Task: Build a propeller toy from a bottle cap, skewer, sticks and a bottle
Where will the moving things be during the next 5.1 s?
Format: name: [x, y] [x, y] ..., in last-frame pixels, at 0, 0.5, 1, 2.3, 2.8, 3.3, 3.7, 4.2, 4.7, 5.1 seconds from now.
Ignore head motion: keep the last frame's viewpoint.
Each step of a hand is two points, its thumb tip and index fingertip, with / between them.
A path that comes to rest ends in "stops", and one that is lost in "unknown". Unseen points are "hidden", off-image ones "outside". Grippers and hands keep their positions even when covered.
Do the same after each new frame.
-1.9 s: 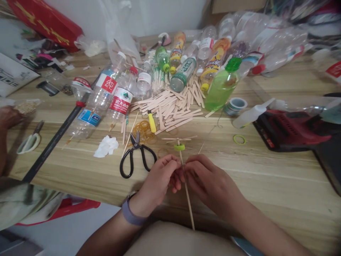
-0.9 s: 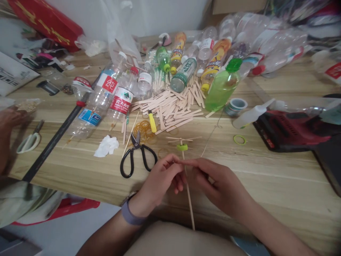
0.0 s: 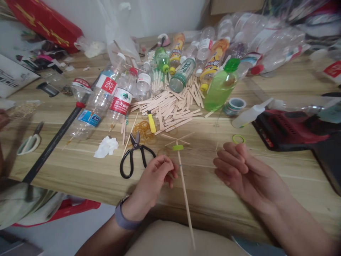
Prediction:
wooden skewer with green cap and stick propeller: [182, 178] [182, 180] [183, 178] [186, 180] [194, 182] [201, 175] [203, 177] [207, 174] [204, 174] [205, 174]
thin thread: [216, 148] [205, 146] [200, 156] [190, 171] [194, 168] hidden hidden hidden hidden hidden
left hand: [175, 165]/[171, 168] [174, 161]/[170, 169] [176, 161]/[173, 172] [180, 161]/[177, 176] [191, 164]/[188, 177] [201, 180]/[206, 191] [201, 186]/[207, 197] [209, 189]/[208, 202] [209, 191]/[207, 207] [204, 194]/[204, 208]
right hand: [231, 141]/[240, 164] [193, 164]/[190, 172] [190, 172]/[183, 180] [188, 173]/[193, 178] [191, 169]/[195, 174] [202, 177]/[209, 184] [201, 182]/[225, 192] [202, 184]/[232, 195] [200, 184]/[229, 195] [198, 184]/[229, 196]

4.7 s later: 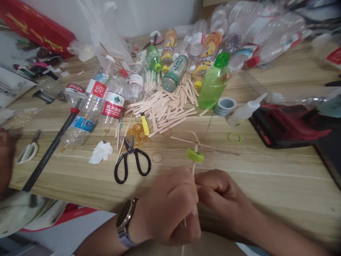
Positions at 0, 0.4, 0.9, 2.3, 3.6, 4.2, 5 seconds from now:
wooden skewer with green cap and stick propeller: [192, 180] [193, 180] [192, 181] [191, 180] [183, 171] stops
left hand: [195, 200]/[190, 219] [191, 202]/[188, 219] [190, 204]/[189, 223] [184, 206]/[189, 222] [183, 164]/[187, 163] [182, 164]/[186, 173] [187, 168]/[187, 168]
right hand: [189, 190]/[220, 201] [185, 191]/[220, 202] [188, 191]/[220, 202] [190, 195]/[219, 201] [185, 166]/[182, 175] [192, 168]/[189, 178] [188, 163]/[193, 177]

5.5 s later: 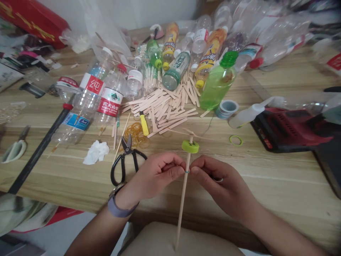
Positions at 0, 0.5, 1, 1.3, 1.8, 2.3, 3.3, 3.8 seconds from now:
wooden skewer with green cap and stick propeller: [185, 179] [188, 180] [190, 184] [190, 184] [188, 179] [169, 166] [171, 165] [174, 166]
white glue bottle with yellow label: [247, 115] [247, 115] [247, 115] [247, 115] [247, 115] [247, 115] [253, 130] hidden
thin thread: [188, 171] [190, 173] [191, 178] [191, 179] [192, 172] [193, 146] [192, 154] [192, 154]
left hand: [187, 170]/[185, 176] [189, 170]/[193, 176] [191, 175]/[192, 179] [189, 174]/[188, 180] [187, 168]/[187, 177] [174, 153]/[172, 160] [176, 152]/[174, 161] [174, 153]/[175, 163]
right hand: [191, 167]/[193, 180] [186, 169]/[191, 184] [181, 176]/[186, 185] [181, 176]/[188, 186] [194, 159]/[184, 163] [212, 153]/[205, 150] [229, 139]/[237, 131] unknown

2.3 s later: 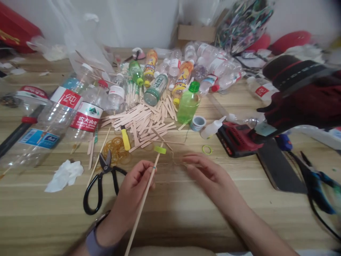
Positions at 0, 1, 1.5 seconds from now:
white glue bottle with yellow label: [212, 128] [212, 142] hidden
thin thread: [172, 158] [171, 166] [170, 166]
right hand: [187, 164]/[183, 161] [200, 150]/[205, 142] unknown

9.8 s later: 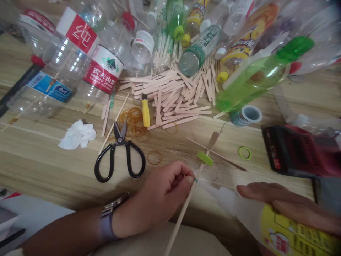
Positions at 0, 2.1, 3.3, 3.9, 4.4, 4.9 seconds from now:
wooden skewer with green cap and stick propeller: [193, 187] [193, 190] [194, 191] [193, 189] [190, 187] [185, 188]
white glue bottle with yellow label: hidden [263, 227] hidden hidden [286, 201] [281, 194]
thin thread: [210, 177] [209, 178] [210, 178] [208, 177] [205, 173] [195, 178]
left hand: [193, 179]/[192, 187] [192, 180]/[193, 188] [191, 180]/[192, 189] [192, 178]/[192, 186] [190, 176]/[192, 184] [186, 174]/[186, 182]

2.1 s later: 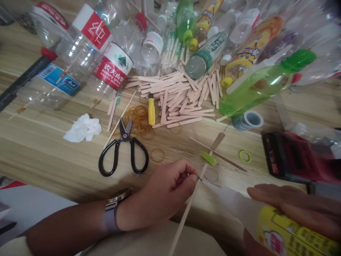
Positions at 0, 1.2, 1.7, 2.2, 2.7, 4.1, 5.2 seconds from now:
wooden skewer with green cap and stick propeller: [196, 188] [196, 189] [196, 187] [194, 184] [190, 184] stops
white glue bottle with yellow label: [264, 223] hidden hidden [286, 199] [282, 192] [272, 196] [262, 194]
thin thread: [212, 177] [212, 177] [212, 175] [209, 171] [199, 175] [202, 176] [201, 173]
left hand: [195, 178]/[195, 185] [194, 179]/[195, 187] [196, 176]/[195, 184] [194, 174]/[195, 181] [192, 171]/[191, 179] [192, 174]/[192, 181] [180, 171]/[187, 174]

